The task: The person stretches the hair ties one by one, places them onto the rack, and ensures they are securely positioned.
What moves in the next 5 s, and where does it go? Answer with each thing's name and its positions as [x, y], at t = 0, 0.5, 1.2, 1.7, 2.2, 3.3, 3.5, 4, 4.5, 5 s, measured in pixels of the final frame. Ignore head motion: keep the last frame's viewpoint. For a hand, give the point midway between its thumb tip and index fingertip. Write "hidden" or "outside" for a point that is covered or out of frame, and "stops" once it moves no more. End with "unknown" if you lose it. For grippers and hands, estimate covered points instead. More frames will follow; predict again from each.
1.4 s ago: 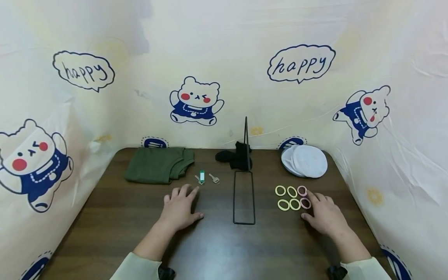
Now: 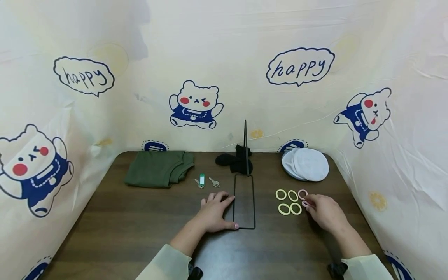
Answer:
pink hair tie: [306, 204] [299, 193] [282, 183] [270, 178] [260, 174] [246, 175] [244, 172] [246, 156] [244, 139] [245, 128]
right hand: [299, 204] [291, 194] [275, 187] [263, 182] [254, 177] [240, 176] [238, 174] [241, 158] [239, 143] [239, 133]

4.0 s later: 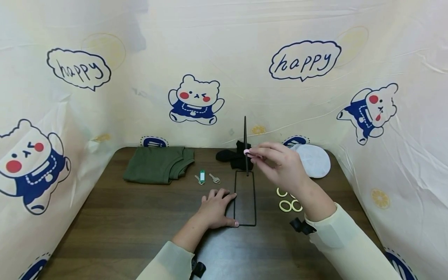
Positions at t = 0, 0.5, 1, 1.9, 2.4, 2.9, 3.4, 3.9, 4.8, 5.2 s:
pink hair tie: [248, 153] [246, 136] [246, 124] stops
right hand: [243, 156] [241, 140] [241, 129] [256, 141] [267, 155] [281, 167] [292, 178] [296, 189] [299, 191] [296, 186]

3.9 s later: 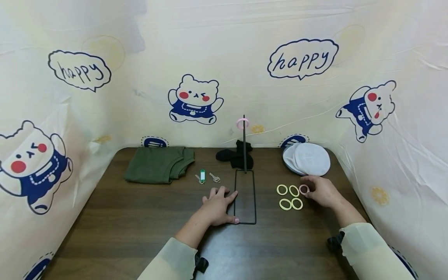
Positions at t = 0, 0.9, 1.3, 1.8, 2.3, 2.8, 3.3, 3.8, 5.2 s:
pink hair tie: [304, 190] [304, 190] [299, 184] [290, 177] [277, 173] [265, 172] [255, 172] [246, 171] [246, 140]
right hand: [296, 187] [298, 189] [295, 184] [288, 179] [275, 175] [264, 174] [254, 175] [243, 174] [241, 143]

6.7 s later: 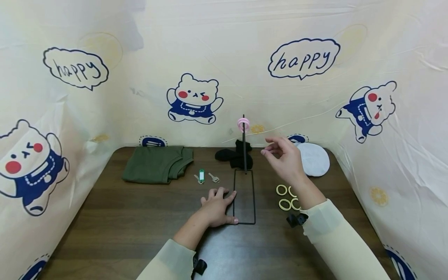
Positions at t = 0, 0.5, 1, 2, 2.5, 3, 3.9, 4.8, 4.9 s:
yellow hair tie: [293, 191] [293, 191] [293, 191] [293, 191] [293, 189] [290, 184] [275, 174] [257, 176] [256, 176]
right hand: [257, 146] [269, 159] [278, 175] [286, 191] [288, 188] [285, 184] [272, 176] [255, 179] [253, 179]

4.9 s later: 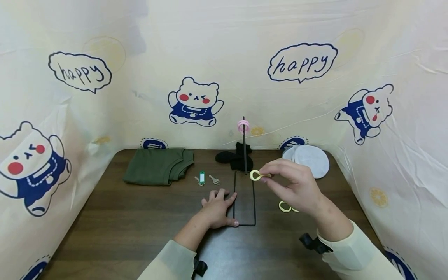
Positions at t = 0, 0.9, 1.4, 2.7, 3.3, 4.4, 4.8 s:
yellow hair tie: [255, 175] [246, 169] [246, 154] [243, 131] stops
right hand: [253, 179] [244, 172] [244, 158] [243, 138] [258, 155] [281, 185] [283, 195]

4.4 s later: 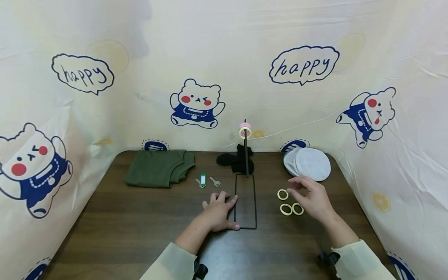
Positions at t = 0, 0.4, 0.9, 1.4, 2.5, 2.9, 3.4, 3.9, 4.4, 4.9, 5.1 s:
yellow hair tie: [298, 208] [298, 208] [298, 208] [299, 208] [290, 194] [282, 189] [271, 183] [262, 180] [258, 178] [252, 177] [249, 174]
right hand: [283, 187] [284, 197] [289, 206] [291, 207] [286, 195] [280, 193] [268, 187] [260, 183] [258, 182] [251, 182] [249, 179]

